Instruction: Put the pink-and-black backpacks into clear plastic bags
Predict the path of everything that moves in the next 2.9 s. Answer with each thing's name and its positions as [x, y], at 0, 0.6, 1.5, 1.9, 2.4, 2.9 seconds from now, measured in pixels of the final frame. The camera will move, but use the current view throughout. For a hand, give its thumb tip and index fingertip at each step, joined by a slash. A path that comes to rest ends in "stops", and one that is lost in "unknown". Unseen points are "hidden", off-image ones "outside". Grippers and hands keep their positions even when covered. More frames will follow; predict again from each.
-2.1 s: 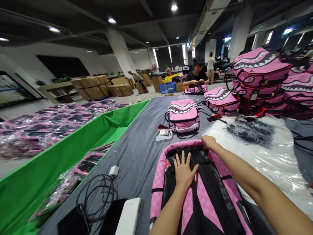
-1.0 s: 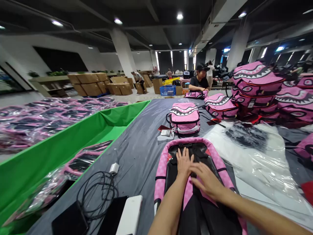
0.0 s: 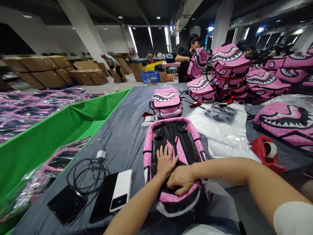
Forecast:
pink-and-black backpack: [173, 159] [178, 171] [178, 156] [177, 153] [178, 159] [178, 159]
clear plastic bag: [221, 125] [221, 125] [223, 123] [220, 127] [211, 135] [202, 150]
left hand: [176, 156]/[174, 147] [175, 167]/[172, 156] [180, 152]/[178, 142] [180, 151]/[178, 142] [171, 149]/[177, 148] [172, 157]/[172, 156]
right hand: [176, 197]/[175, 192] [172, 168]/[169, 165] [202, 125]/[203, 126] unknown

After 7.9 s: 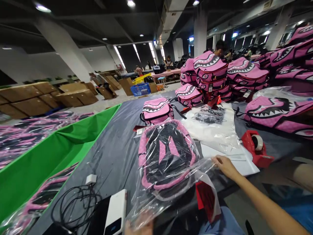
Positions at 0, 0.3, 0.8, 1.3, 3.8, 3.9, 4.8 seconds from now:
pink-and-black backpack: [167, 153] [167, 153] [167, 153] [167, 153] hidden [169, 140] [169, 150]
right hand: [212, 158]/[213, 163] [206, 190]/[206, 173] [226, 200]/[221, 200] [232, 228]/[225, 218] unknown

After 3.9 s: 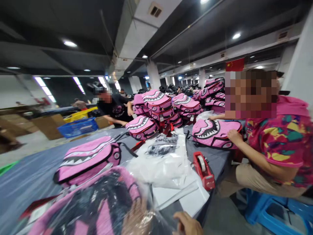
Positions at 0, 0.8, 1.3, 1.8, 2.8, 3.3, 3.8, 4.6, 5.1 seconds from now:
pink-and-black backpack: [95, 209] [87, 234] stops
clear plastic bag: [105, 212] [105, 212] outside outside outside outside hidden outside outside
left hand: [145, 215]/[147, 201] outside unknown
right hand: [174, 234]/[173, 224] [194, 234]/[200, 230] [189, 222]/[189, 221] [168, 219]/[178, 223] [172, 208]/[184, 213] [179, 211]/[183, 219] [183, 225]/[182, 224] [169, 201]/[171, 204] [168, 198]/[170, 203]

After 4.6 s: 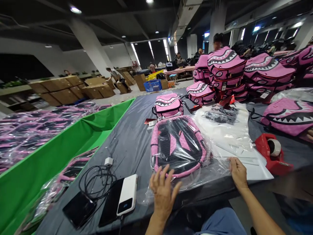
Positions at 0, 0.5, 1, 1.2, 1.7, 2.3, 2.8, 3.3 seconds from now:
piece of clear tape: hidden hidden hidden hidden hidden [285, 163] [241, 160] [186, 153]
left hand: [176, 180]/[172, 172] [181, 180]/[183, 181] [183, 169]/[181, 177] [183, 170]/[181, 178] [183, 170]/[181, 176] [182, 170]/[181, 174] [182, 170]/[182, 176] [181, 170]/[183, 177]
right hand: [232, 158]/[227, 161] [231, 156]/[227, 160] [224, 155]/[223, 161] [230, 155]/[229, 161] [290, 153]/[289, 160] [287, 160]/[290, 166] [240, 160]/[242, 169] [189, 163]/[191, 157]

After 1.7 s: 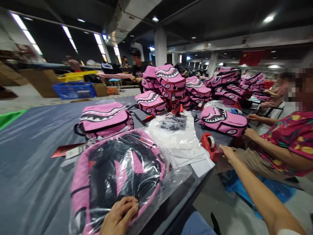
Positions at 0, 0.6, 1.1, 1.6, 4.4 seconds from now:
pink-and-black backpack: [120, 178] [120, 175] [125, 175] [126, 172] [128, 168]
piece of clear tape: hidden [218, 151] [195, 162] [141, 177] hidden
left hand: [138, 204]/[137, 212] [138, 204]/[136, 210] [138, 204]/[139, 213] [136, 204]/[140, 213] [106, 220]/[109, 220]
right hand: [219, 143]/[219, 148] [219, 149]/[221, 152] [194, 163]/[196, 169] [147, 189]/[149, 178] [121, 222]/[128, 211]

